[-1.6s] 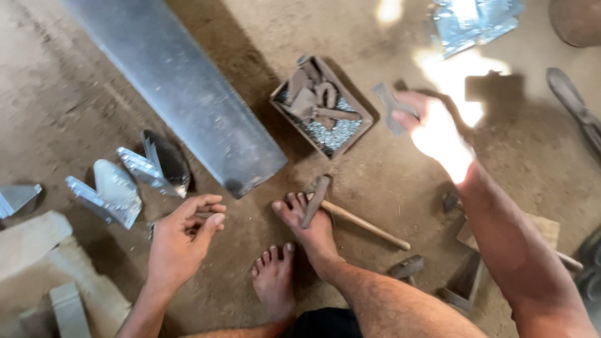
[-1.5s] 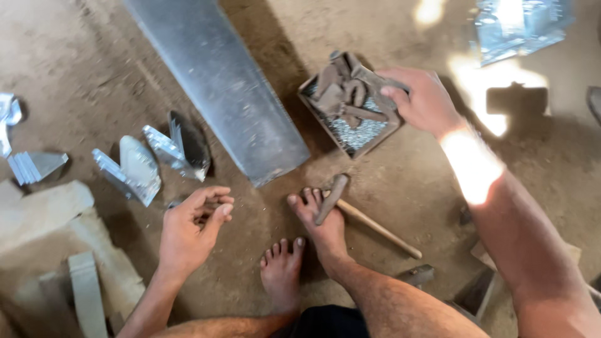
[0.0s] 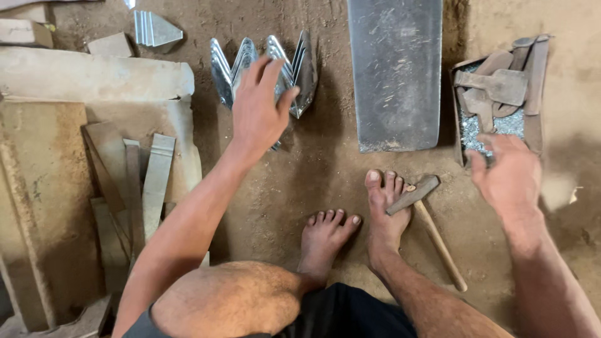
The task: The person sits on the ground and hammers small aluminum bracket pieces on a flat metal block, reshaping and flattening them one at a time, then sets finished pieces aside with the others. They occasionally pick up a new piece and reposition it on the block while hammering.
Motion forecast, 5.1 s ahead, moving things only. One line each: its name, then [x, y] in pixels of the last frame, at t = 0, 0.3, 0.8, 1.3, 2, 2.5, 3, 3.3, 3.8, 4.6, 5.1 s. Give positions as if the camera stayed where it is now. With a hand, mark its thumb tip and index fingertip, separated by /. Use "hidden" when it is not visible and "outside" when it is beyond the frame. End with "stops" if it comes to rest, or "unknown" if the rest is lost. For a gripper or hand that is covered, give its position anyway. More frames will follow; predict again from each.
wooden-handled cross-peen hammer: [430, 223] [430, 223] [430, 223] [430, 223] [430, 223] [430, 223] [430, 223] [430, 223] [430, 223] [450, 223] [475, 195]
stack of small aluminum brackets: [275, 145] [275, 145] [322, 146] [396, 100] [396, 102] [309, 141] [306, 135] stops
small aluminum corner bracket: hidden hidden hidden hidden hidden hidden [316, 143] [330, 142] [384, 91] [397, 109] [399, 109]
left hand: [301, 80]/[286, 45] [298, 112]/[279, 79] [303, 139]/[316, 118] [376, 111]/[385, 66] [364, 105]/[390, 70] [307, 168]/[311, 125] [310, 159]/[315, 133] [318, 156]/[324, 133] [379, 80]/[390, 55] [386, 102]/[397, 87] [382, 102]/[400, 86]
right hand: [470, 140]/[479, 124] [464, 154]/[473, 129] [469, 146]/[490, 125] [425, 92]/[423, 32] [419, 115]/[439, 63] [460, 145]/[495, 128] [488, 136]/[484, 138] [542, 129]/[533, 135] [416, 144]/[414, 136] [451, 252]/[466, 258] [457, 204]/[466, 204]

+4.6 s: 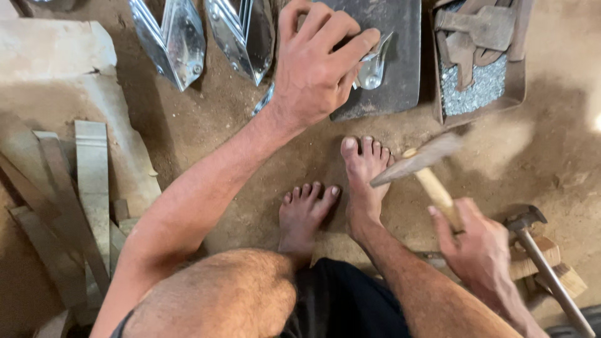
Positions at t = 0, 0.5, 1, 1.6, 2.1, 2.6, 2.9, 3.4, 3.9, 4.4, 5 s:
wooden-handled cross-peen hammer: [430, 183] [461, 158] [461, 176] [415, 191] [404, 190] [402, 185] [443, 178] [462, 177] [501, 186] [410, 182] [416, 190]
small aluminum corner bracket: [372, 64] [374, 63] [373, 54] [367, 50] [362, 43] [379, 63] [383, 67] [381, 65] [374, 52] [331, 127] [299, 155]
left hand: [358, 55]/[370, 35] [354, 56]/[374, 34] [357, 49]/[374, 30] [348, 35]/[347, 22] [349, 32]/[354, 11] [370, 51]/[376, 35] [363, 61]/[380, 40] [361, 60]/[379, 36] [357, 41]/[372, 19] [322, 116]/[323, 107] [276, 100]/[272, 88]
right hand: [432, 212]/[446, 216] [441, 168]/[450, 167] [435, 190]/[435, 178] [427, 177]/[421, 176] [402, 108]/[402, 108] [393, 191]/[408, 185] [439, 207]/[451, 201] [440, 175]/[453, 164] [452, 203]/[461, 210] [415, 193]/[421, 188] [402, 147]/[404, 139]

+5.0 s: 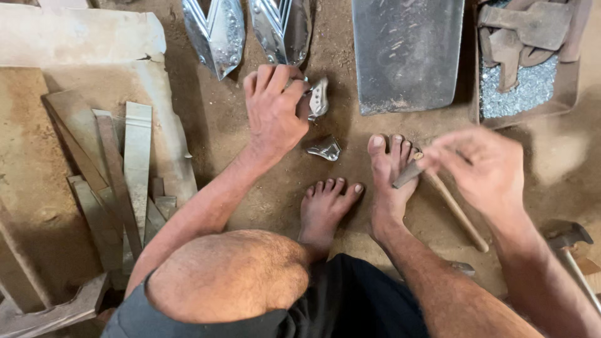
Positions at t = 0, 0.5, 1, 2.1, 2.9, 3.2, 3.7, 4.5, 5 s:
wooden-handled cross-peen hammer: [444, 192] [444, 192] [479, 175] [486, 163] [460, 138] [503, 168] [441, 152] [445, 183] [445, 183]
small aluminum corner bracket: [316, 99] [352, 79] [401, 52] [397, 53] [397, 49] [400, 43] [401, 40] [397, 34] [399, 29]
right hand: [433, 148]/[435, 140] [426, 154]/[442, 148] [474, 207]/[486, 208] [462, 166]/[475, 159] [455, 164]/[474, 164] [471, 186]/[485, 179] [433, 170]/[450, 174] [392, 90]/[415, 86] [406, 91]/[423, 75]

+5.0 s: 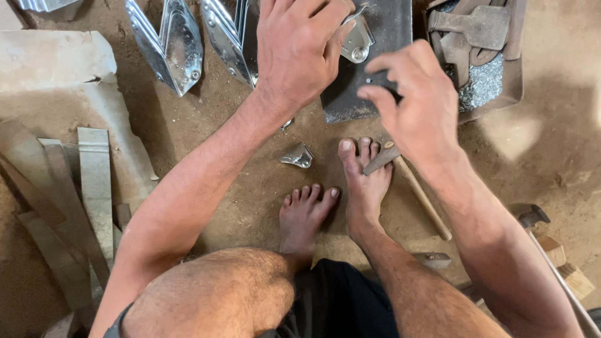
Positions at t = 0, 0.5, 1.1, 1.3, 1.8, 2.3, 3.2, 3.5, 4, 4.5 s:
wooden-handled cross-peen hammer: [412, 183] [415, 179] [457, 162] [423, 127] [517, 224] [407, 189] stops
small aluminum corner bracket: [356, 39] [370, 66] [371, 68] [370, 65] [363, 49] [315, 170] [301, 158] stops
small aluminum corner bracket: hidden hidden hidden hidden hidden hidden [275, 113] [280, 113] [282, 111] [301, 115]
left hand: [345, 27]/[348, 8] [354, 58]/[363, 40] [351, 64]/[367, 39] [349, 61]/[365, 41] [348, 38]/[356, 23] [310, 165]/[307, 159] [269, 133]/[269, 108] [271, 133]/[262, 105] [272, 133]/[263, 100] [288, 139]/[277, 104]
right hand: [369, 98]/[383, 82] [419, 207]/[431, 209] [437, 178]/[451, 170] [436, 176]/[451, 177] [435, 202]/[456, 193] [371, 165]/[392, 160] [409, 107]/[411, 109] [485, 89]/[483, 98] [365, 84]/[363, 78] [382, 138]/[369, 120]

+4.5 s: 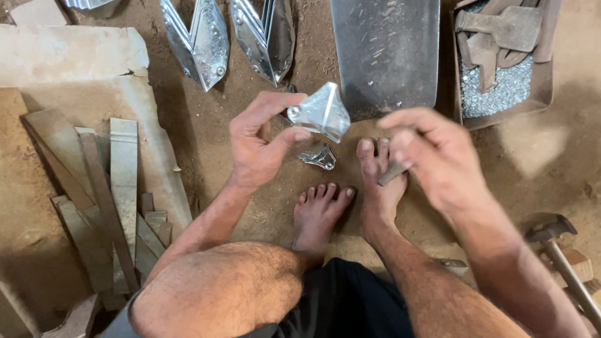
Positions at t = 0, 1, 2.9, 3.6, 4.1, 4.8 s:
wooden-handled cross-peen hammer: [394, 172] [394, 172] [394, 172] [467, 136] [465, 141] [441, 121]
small aluminum corner bracket: [321, 113] [343, 163] hidden [393, 50] stops
left hand: [307, 136]/[298, 100] [338, 199]/[352, 164] unknown
right hand: [402, 137]/[389, 119] [344, 193]/[335, 164] [429, 163]/[441, 157] [459, 162]/[477, 160] [463, 172]/[485, 177] [442, 170]/[454, 173]

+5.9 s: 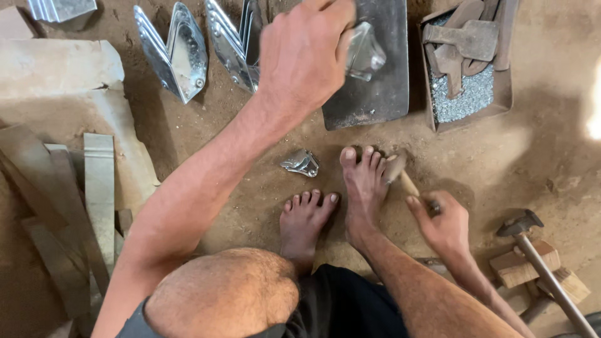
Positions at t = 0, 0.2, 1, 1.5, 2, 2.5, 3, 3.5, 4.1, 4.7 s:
wooden-handled cross-peen hammer: [410, 187] [406, 188] [406, 188] [445, 183] [473, 183] [416, 140] [452, 170] [400, 124] [409, 187] [409, 187]
small aluminum corner bracket: [363, 53] [347, 59] [364, 66] [370, 83] [369, 83] [367, 80] [366, 78] [361, 59] [311, 171] [300, 165]
left hand: [348, 37]/[340, 29] [324, 55]/[360, 27] [359, 51]/[355, 37] [349, 75]/[370, 56] [354, 71]/[369, 54] [353, 71]/[367, 53] [352, 65]/[363, 51] [353, 47]/[356, 34] [308, 170]/[304, 165] [299, 135]/[287, 106]
right hand: [415, 198]/[424, 197] [405, 144]/[411, 134] [411, 138]/[413, 135] [441, 212]/[452, 214] [437, 181]/[442, 186] [426, 182]/[442, 188] [439, 187]/[470, 180] [408, 164]/[421, 162] [433, 177]/[429, 169] [396, 157]/[397, 151]

